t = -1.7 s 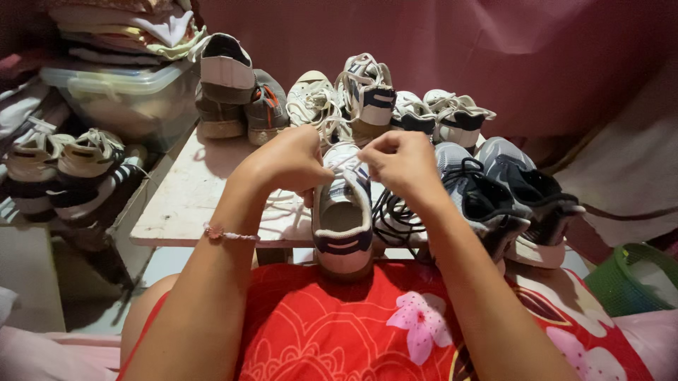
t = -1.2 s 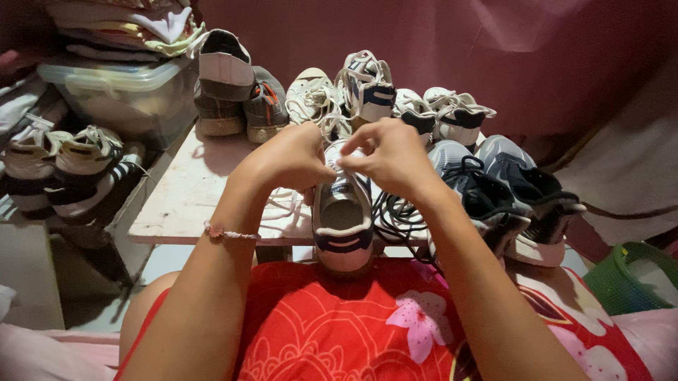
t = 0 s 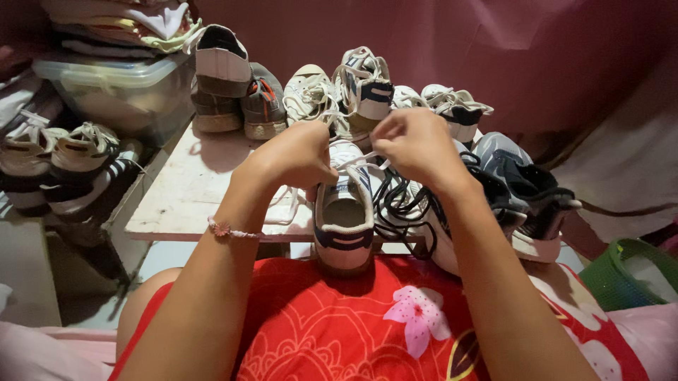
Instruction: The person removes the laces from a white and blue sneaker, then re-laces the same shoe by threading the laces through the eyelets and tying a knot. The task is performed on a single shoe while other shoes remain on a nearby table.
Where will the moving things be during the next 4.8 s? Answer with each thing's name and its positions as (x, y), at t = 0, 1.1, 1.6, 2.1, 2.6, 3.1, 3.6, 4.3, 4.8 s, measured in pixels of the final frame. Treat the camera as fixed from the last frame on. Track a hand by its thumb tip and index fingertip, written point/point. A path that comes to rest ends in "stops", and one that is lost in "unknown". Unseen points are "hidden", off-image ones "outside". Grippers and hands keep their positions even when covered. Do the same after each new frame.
white shoelace: (353, 162) (355, 161) (350, 162) (336, 160) (348, 162) (351, 164) (340, 164) (349, 164) (344, 162)
left hand: (328, 179)/(314, 182) (333, 181)/(315, 181) (331, 181)/(316, 185) (330, 181)/(314, 184) (331, 179)/(315, 183) (331, 179)/(315, 181) (339, 147)/(327, 151) (349, 166)/(342, 161) (331, 151)/(326, 151)
right hand: (379, 145)/(375, 139) (396, 147)/(397, 154) (364, 147)/(364, 147) (342, 169)/(348, 165) (365, 154)/(369, 161) (425, 138)/(435, 146) (352, 175)/(364, 165) (360, 165)/(372, 172) (362, 165)/(373, 167)

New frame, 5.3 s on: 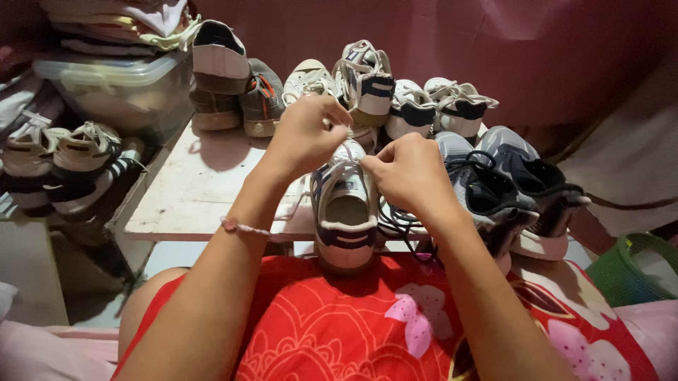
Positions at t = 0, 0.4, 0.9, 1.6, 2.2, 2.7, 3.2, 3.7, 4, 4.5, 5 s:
white shoelace: (343, 160) (355, 156) (353, 155) (336, 156) (356, 155) (337, 153) (355, 155) (352, 154) (341, 157) (336, 155) (354, 156)
left hand: (339, 131)/(345, 125) (350, 158)/(346, 160) (339, 156)/(340, 160) (317, 125)/(310, 130) (347, 155)/(346, 157) (301, 135)/(299, 137) (353, 159)/(344, 158) (344, 150)/(338, 152) (320, 136)/(313, 139) (304, 129)/(297, 128) (356, 162)/(343, 163)

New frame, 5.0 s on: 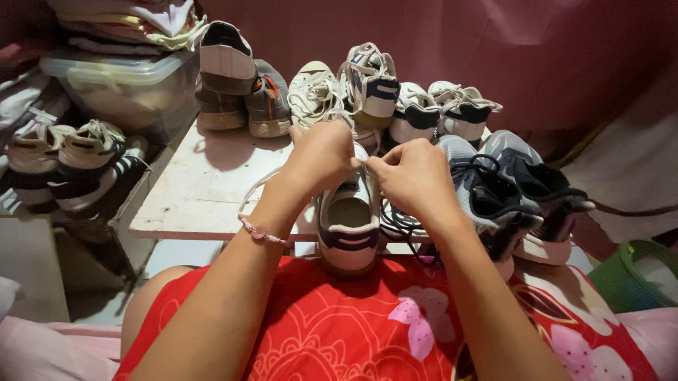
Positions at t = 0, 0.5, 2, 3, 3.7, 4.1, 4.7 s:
white shoelace: (357, 158) (339, 158) (349, 158) (342, 162) (358, 153) (342, 161) (352, 156)
left hand: (359, 164)/(346, 165) (307, 138)/(302, 136) (335, 163)/(317, 159) (339, 164)/(319, 167) (330, 162)/(318, 167) (351, 164)/(319, 170) (332, 164)/(318, 166)
right hand: (368, 160)/(380, 167) (370, 163)/(383, 172) (363, 146)/(367, 149) (341, 168)/(342, 159) (403, 136)/(413, 135) (349, 161)/(349, 154) (377, 143)/(379, 144)

